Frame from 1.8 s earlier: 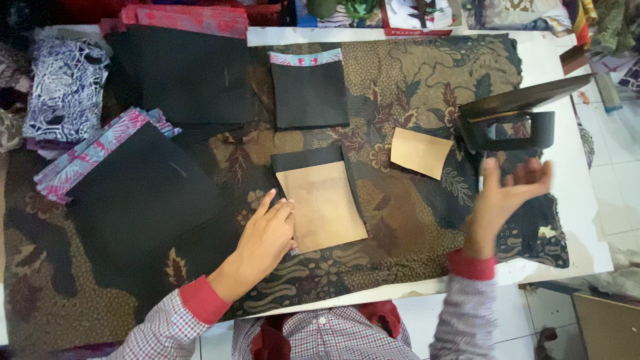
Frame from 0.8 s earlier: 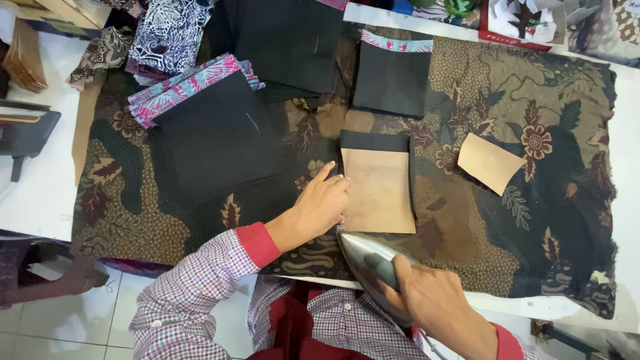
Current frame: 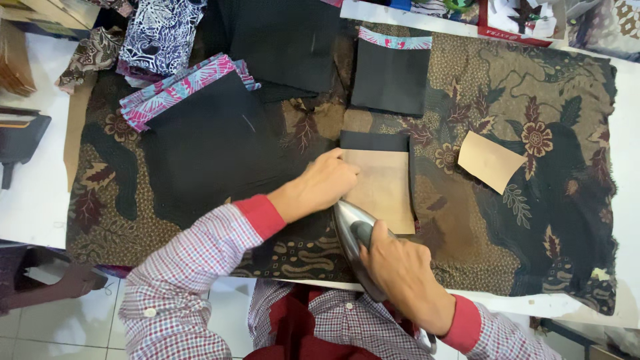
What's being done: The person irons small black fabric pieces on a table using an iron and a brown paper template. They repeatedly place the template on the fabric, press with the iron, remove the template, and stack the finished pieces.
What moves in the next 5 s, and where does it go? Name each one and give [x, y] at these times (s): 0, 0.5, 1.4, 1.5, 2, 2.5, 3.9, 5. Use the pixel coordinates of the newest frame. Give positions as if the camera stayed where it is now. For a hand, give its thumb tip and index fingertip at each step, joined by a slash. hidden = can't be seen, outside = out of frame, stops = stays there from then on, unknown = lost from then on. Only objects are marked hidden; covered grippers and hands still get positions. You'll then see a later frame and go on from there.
clothes iron: [362, 245] [359, 234] [353, 208] [352, 201] [354, 180] [376, 178] [588, 160] [588, 160]
small brown paper piece: [490, 162] [490, 162] [490, 162] [490, 162] [490, 162] [490, 162] [388, 127] [344, 140]
black fabric piece with patterned trim: [376, 142] [387, 138] [389, 133] [415, 128] stops
left hand: [343, 183]/[344, 185] [348, 167]/[346, 170] [354, 145]/[350, 147] [361, 137]/[359, 139] [326, 190]/[330, 180] [351, 234]/[356, 212] [373, 199]/[367, 189] [375, 193]/[370, 184]
right hand: [361, 244]/[382, 241] [360, 230]/[381, 231] [356, 197]/[376, 199] [355, 191]/[376, 193] [357, 160]/[377, 163] [379, 153]/[401, 150] [413, 152]/[383, 136] [356, 155]/[340, 146]

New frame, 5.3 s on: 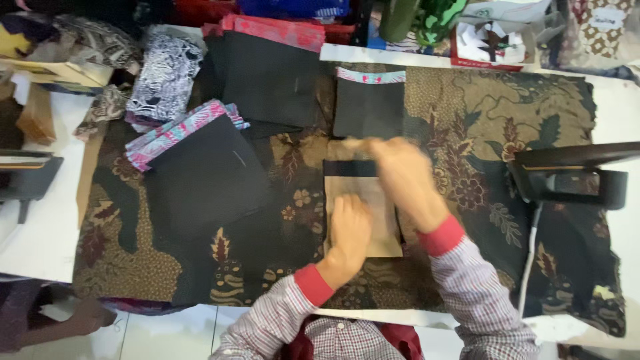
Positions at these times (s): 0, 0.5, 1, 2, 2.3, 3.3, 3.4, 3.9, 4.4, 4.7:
clothes iron: [572, 176] [572, 176] [572, 176] [572, 176] [572, 176] [587, 175] [581, 168] [438, 207] [437, 204] [447, 214]
large brown paper template: [370, 216] [376, 219] [374, 216] [373, 219] [372, 222] [369, 222] [370, 222] [368, 221] [356, 225] [356, 225]
small brown paper piece: [362, 147] [483, 156] stops
black fabric piece with patterned trim: [350, 168] [350, 168] [379, 159] [381, 161] [376, 164] [356, 174] [355, 175] [349, 177] [349, 191] [321, 178]
left hand: [357, 217]/[353, 212] [381, 208]/[385, 201] [378, 213]/[394, 190] [380, 212]/[395, 191] [379, 213]/[393, 194] [382, 216]/[395, 207] [382, 217]/[394, 208] [381, 216]/[391, 208] [348, 201]/[353, 188] [317, 186]/[314, 180]
right hand: [388, 157]/[371, 147] [404, 184]/[409, 178] [394, 172]/[399, 159] [406, 185]/[405, 176] [412, 195]/[400, 173] [587, 188]/[606, 182] [575, 185]/[603, 176] [422, 197]/[451, 192] [421, 200]/[457, 176] [353, 207]/[345, 189]

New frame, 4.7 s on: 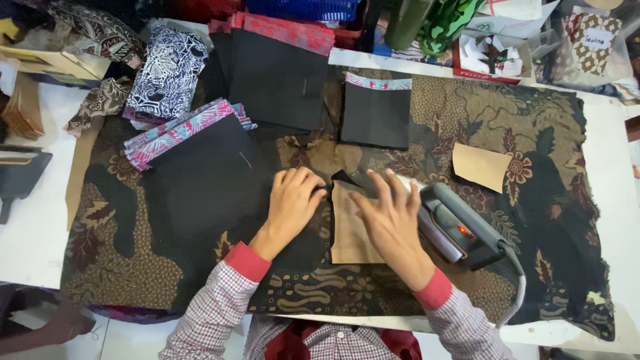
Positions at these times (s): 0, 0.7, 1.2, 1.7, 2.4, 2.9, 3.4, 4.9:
clothes iron: [450, 224] [450, 224] [450, 224] [450, 224] [450, 224] [436, 214] [396, 171] [468, 218]
black fabric piece with patterned trim: [346, 180] [336, 184] [334, 191] [332, 192] [355, 193] [364, 191] [359, 192] [369, 193]
left hand: [325, 191]/[322, 185] [326, 201]/[330, 188] [330, 206]/[330, 192] [333, 210]/[330, 194] [334, 210]/[333, 180] [336, 212]/[331, 193] [335, 211]/[329, 195] [326, 208]/[330, 194]
right hand: [359, 213]/[353, 195] [350, 210]/[340, 190] [336, 176]/[344, 177] [335, 185]/[336, 181] [341, 205]/[336, 188] [416, 195]/[450, 197] [366, 174]/[396, 160] [457, 202]/[469, 200]

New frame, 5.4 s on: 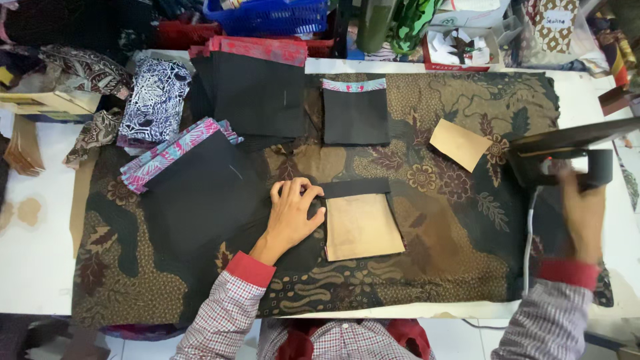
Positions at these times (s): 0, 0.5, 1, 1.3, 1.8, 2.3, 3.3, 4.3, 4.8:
small brown paper piece: [460, 144] [461, 134] [356, 180] [358, 195] [342, 186] [446, 166] [466, 166] stops
black fabric piece with patterned trim: [356, 187] [356, 187] [356, 187] [356, 187] [356, 187] [356, 187] [366, 216] [394, 243] [370, 225]
left hand: [322, 211]/[321, 194] [323, 214]/[319, 195] [323, 213]/[319, 193] [324, 213]/[321, 193] [322, 213]/[311, 181] [325, 211]/[328, 183] [325, 256]/[327, 246] [346, 228]/[345, 225] [331, 201]/[324, 200]
right hand: [553, 176]/[563, 179] [451, 150]/[448, 128] [361, 205]/[342, 179] [360, 215]/[344, 195] [342, 214]/[331, 193] [430, 209]/[433, 174] [418, 244]/[420, 229] [441, 224]/[434, 223] [487, 184]/[516, 177]

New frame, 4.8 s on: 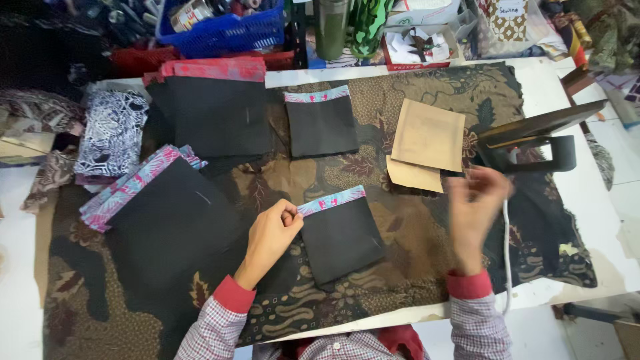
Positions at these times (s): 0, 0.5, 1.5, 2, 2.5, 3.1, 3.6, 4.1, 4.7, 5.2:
clothes iron: [532, 141] [536, 138] [438, 268] [448, 276] [528, 142] [518, 141] stops
black fabric piece with patterned trim: [340, 237] [343, 239] [343, 239] [343, 239] [343, 241] [346, 233] [336, 165] [325, 109] stops
left hand: [300, 217]/[293, 217] [345, 261]/[339, 239] [308, 219]/[295, 196] [307, 220]/[299, 198] [305, 216]/[298, 199] [306, 211]/[300, 196] [294, 138]/[287, 127] [290, 76]/[283, 69] [288, 80]/[286, 75] [292, 130]/[280, 123]
right hand: [452, 182]/[478, 172] [538, 157]/[553, 147] [407, 267]/[431, 265] [412, 272]/[439, 271] [546, 152]/[551, 146] [371, 190]/[381, 189] [370, 131]/[369, 133] [350, 73]/[351, 77] [348, 76]/[355, 75] [361, 136]/[363, 126]

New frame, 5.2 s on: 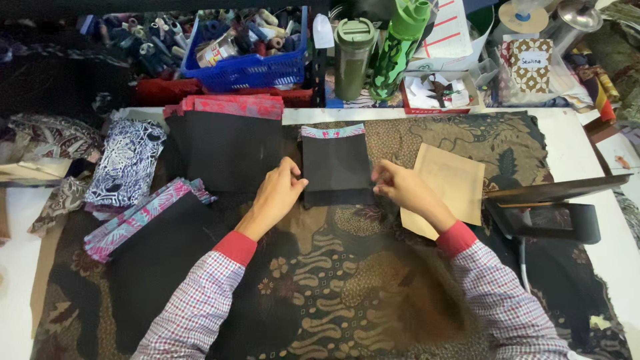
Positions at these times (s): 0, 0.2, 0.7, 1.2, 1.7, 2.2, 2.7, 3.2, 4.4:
large brown paper template: [451, 183] [451, 183] [451, 183] [451, 183] [451, 183] [451, 183] [451, 183] [451, 183] [443, 172]
black fabric piece with patterned trim: [160, 250] [160, 250] [160, 250] [160, 250] [160, 250] [160, 250] [160, 250] [160, 250] [231, 230]
left hand: [305, 180]/[294, 172] [305, 187]/[296, 178] [305, 189]/[303, 182] [310, 185]/[310, 173] [304, 191]/[308, 186] [303, 199]/[308, 196] [327, 163]/[315, 134] [297, 184]/[292, 154] [212, 225]/[209, 221]
right hand: [375, 189]/[377, 179] [372, 192]/[374, 184] [371, 189]/[368, 185] [372, 170]/[366, 167] [374, 190]/[369, 184] [377, 195]/[367, 185] [332, 167]/[346, 135] [349, 193]/[365, 149] [452, 211]/[444, 195]

